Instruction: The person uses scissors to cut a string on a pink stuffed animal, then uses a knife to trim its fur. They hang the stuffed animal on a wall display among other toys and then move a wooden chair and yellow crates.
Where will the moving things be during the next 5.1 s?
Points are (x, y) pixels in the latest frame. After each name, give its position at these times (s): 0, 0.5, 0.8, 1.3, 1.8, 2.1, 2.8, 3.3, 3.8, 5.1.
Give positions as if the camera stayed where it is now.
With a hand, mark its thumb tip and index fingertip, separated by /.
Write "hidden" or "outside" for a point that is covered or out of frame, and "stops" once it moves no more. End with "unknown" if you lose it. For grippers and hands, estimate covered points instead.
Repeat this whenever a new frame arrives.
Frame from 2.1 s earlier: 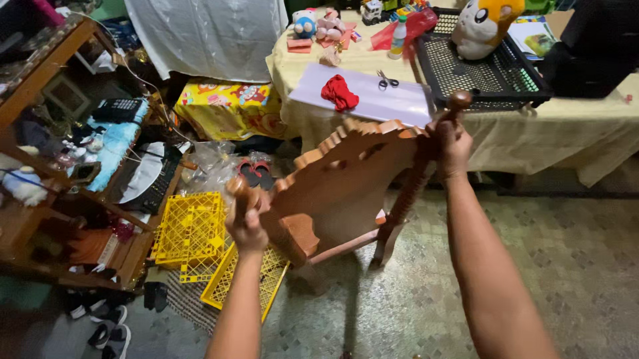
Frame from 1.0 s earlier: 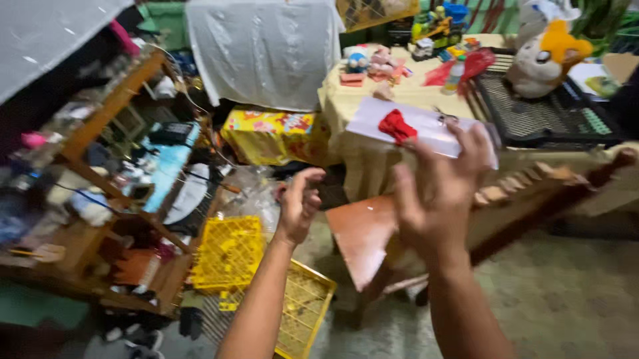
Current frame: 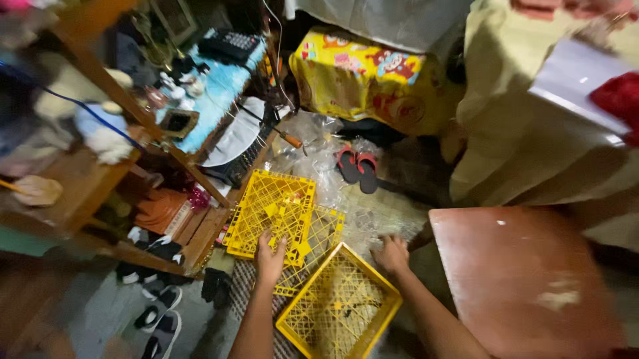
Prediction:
yellow plastic crate: (339, 307) (346, 290) (350, 286) (356, 272) (355, 270) (358, 271) (323, 227) (299, 220) (272, 203) (272, 203)
yellow lattice crate lid: (305, 249) (305, 249) (317, 244) (314, 220) (355, 255) (358, 262) (326, 215) (301, 215) (294, 218) (273, 192)
left hand: (284, 239)/(268, 229) (289, 245)/(270, 237) (285, 236)/(282, 233) (262, 210)/(265, 207) (316, 246)/(314, 239) (320, 260)/(316, 251) (282, 222)/(277, 213) (295, 240)/(282, 228) (311, 210)/(299, 200) (395, 143)/(366, 116)
right hand: (372, 250)/(381, 237) (373, 269)/(384, 262) (377, 265)/(383, 262) (376, 221)/(383, 217) (397, 249)/(397, 254) (390, 265)/(388, 272) (366, 213)/(367, 215) (338, 232)/(338, 218) (355, 203)/(363, 196) (423, 130)/(404, 116)

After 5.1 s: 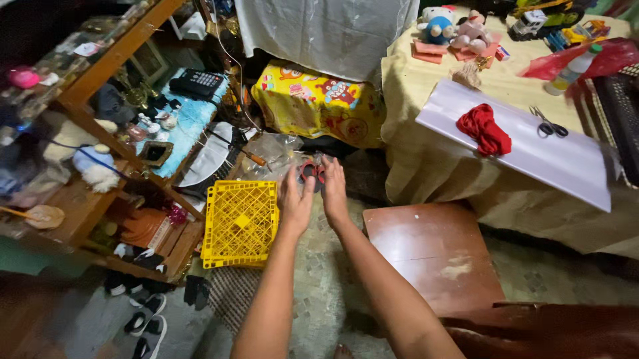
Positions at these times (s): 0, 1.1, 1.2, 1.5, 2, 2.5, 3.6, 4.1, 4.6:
carved wooden chair: (464, 294) (464, 294) (464, 294) (528, 293) (466, 255) (452, 241) (380, 196) (381, 186) (394, 211)
left hand: (312, 181)/(294, 164) (594, 357)/(541, 278) outside/(569, 303) (532, 325)/(521, 307) (469, 219)/(426, 233) (430, 237)/(411, 269) (353, 194)/(346, 201) (336, 172)/(329, 183) (364, 218)/(365, 179)
right hand: (331, 169)/(323, 159) outside outside outside outside outside (442, 186)/(469, 180) (395, 202)/(435, 195) (427, 212)/(438, 202)

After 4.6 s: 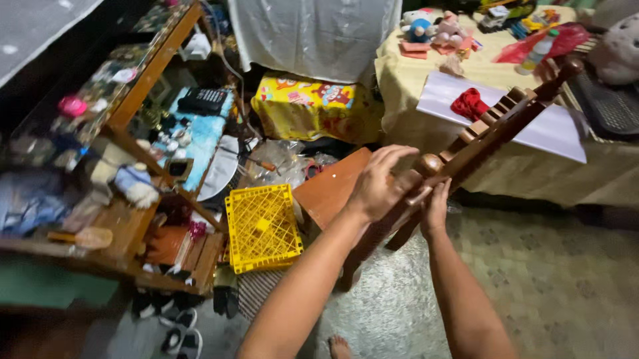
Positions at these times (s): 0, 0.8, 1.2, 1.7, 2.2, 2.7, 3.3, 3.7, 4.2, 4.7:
carved wooden chair: (404, 194) (361, 230) (358, 235) (356, 193) stops
red cloth: (469, 104) (469, 104) (469, 104) (469, 104) (469, 104) (469, 104) (469, 104) (467, 114) (458, 125) (508, 107)
left hand: (417, 176)/(409, 149) (336, 164)/(351, 146) (352, 176)/(375, 149) (630, 289)/(632, 229) (616, 198)/(597, 170) (576, 139)/(560, 125) (501, 110)/(484, 102) (477, 111)/(462, 101) (461, 126)/(449, 119) (431, 105)/(416, 116)
right hand: (441, 184)/(447, 177) (451, 218)/(459, 184) (433, 216)/(455, 182) (608, 269)/(598, 231) outside/(625, 210) (611, 159)/(614, 150) (535, 130)/(533, 125) (508, 125)/(508, 114) (517, 108)/(522, 97) (492, 121)/(504, 103)

